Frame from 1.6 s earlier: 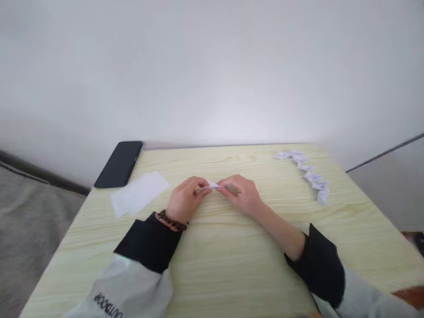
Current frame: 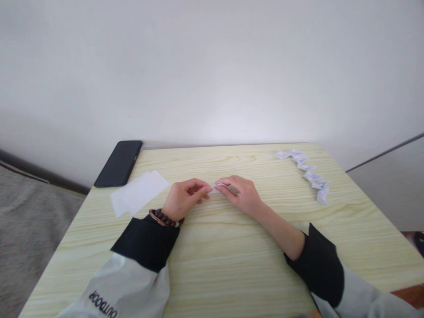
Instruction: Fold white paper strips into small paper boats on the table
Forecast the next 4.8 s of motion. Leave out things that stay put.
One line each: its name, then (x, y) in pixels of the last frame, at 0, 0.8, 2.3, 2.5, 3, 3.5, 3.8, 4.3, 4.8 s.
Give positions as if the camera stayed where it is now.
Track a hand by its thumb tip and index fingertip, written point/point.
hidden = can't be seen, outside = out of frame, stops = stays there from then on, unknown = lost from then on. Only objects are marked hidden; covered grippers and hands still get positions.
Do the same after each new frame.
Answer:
left hand: (213, 189)/(211, 190) (214, 192)/(213, 193) (212, 187)/(211, 190) (211, 185)/(211, 191) (211, 186)/(211, 195) (212, 187)/(211, 196) (213, 192)/(210, 170) (213, 193)/(212, 179) (208, 191)/(214, 180)
right hand: (219, 189)/(215, 187) (217, 189)/(213, 188) (225, 179)/(221, 183) (223, 180)/(220, 183) (225, 178)/(222, 181) (224, 179)/(222, 183) (223, 181)/(223, 186) (218, 189)/(218, 191) (221, 186)/(220, 190)

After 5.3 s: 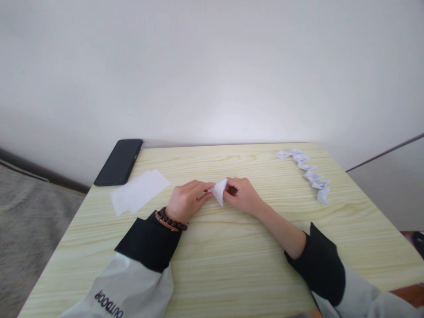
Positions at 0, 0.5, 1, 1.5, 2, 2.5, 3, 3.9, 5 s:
left hand: (213, 193)/(215, 187) (213, 193)/(213, 190) (215, 189)/(216, 188) (219, 182)/(220, 189) (216, 183)/(218, 191) (214, 185)/(218, 186) (215, 185)/(217, 184) (218, 189)/(218, 187) (215, 185)/(216, 191)
right hand: (220, 192)/(224, 196) (221, 191)/(226, 198) (223, 188)/(222, 186) (219, 190)/(220, 187) (224, 190)/(219, 189) (225, 194)/(219, 191) (221, 190)/(223, 196) (223, 186)/(225, 194) (220, 191)/(222, 198)

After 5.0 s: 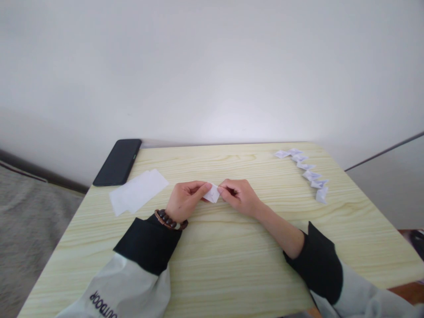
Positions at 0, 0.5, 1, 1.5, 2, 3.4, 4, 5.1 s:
small folded white paper: (212, 193) (211, 187) (212, 184) (218, 195) (217, 187) (213, 184) stops
left hand: (214, 185)/(215, 191) (218, 193)/(216, 194) (217, 188)/(215, 189) (220, 195)/(219, 198) (214, 184)/(214, 192) (211, 181)/(213, 185) (218, 190)/(213, 191) (212, 182)/(212, 178)
right hand: (219, 191)/(221, 198) (219, 189)/(219, 195) (221, 186)/(224, 194) (221, 187)/(220, 192) (221, 183)/(220, 186) (220, 186)/(221, 192) stops

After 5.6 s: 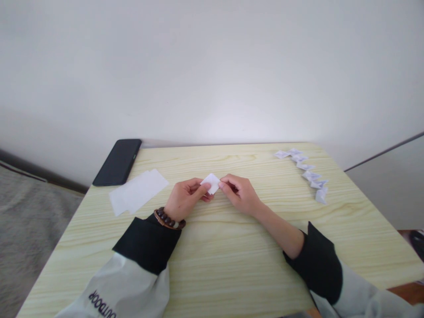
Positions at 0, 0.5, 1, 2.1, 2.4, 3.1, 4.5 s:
small folded white paper: (211, 183) (211, 183) (212, 182) (211, 183) (211, 188) (212, 190) (212, 191)
left hand: (214, 185)/(213, 189) (217, 193)/(212, 178) (211, 191)/(212, 181) (211, 192)/(214, 182) (205, 187)/(208, 185) stops

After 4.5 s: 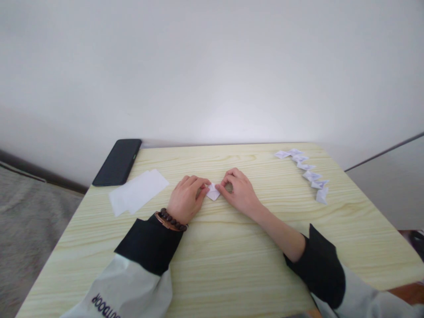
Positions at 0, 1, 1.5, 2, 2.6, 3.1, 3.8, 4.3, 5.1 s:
left hand: (207, 188)/(210, 185) (208, 186)/(206, 188) (209, 186)/(209, 184) (212, 188)/(212, 193) (214, 191)/(213, 196) (214, 190)/(214, 189) (213, 187)/(215, 190) (212, 189)/(211, 198) (209, 181)/(211, 181)
right hand: (218, 185)/(222, 188) (216, 188)/(217, 188) (218, 188)/(220, 193) (218, 193)/(219, 199) (216, 196)/(216, 199) (215, 195)/(218, 200) (219, 189)/(223, 202) (219, 191)/(227, 204) (221, 189)/(216, 184)

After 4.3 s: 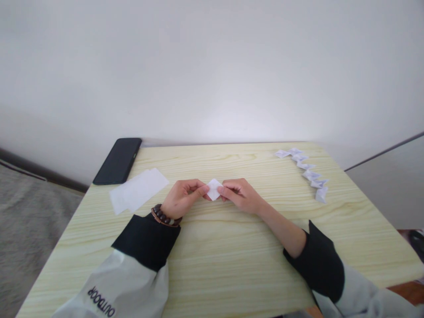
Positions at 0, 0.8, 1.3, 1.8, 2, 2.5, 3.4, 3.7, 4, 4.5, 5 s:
left hand: (211, 188)/(210, 197) (208, 180)/(210, 179) (210, 182)/(208, 180) (209, 182)/(206, 183) (209, 182)/(209, 180) (207, 181)/(208, 174) (208, 189)/(212, 187) (208, 186)/(208, 188) (207, 186)/(206, 188) (209, 188)/(210, 188) (209, 188)/(211, 188)
right hand: (218, 190)/(226, 203) (220, 187)/(215, 182) (218, 187)/(217, 179) (219, 189)/(220, 191) (218, 189)/(218, 184) (222, 186)/(219, 182) (215, 190)/(213, 191) (217, 184)/(217, 188) (216, 184)/(218, 187) stops

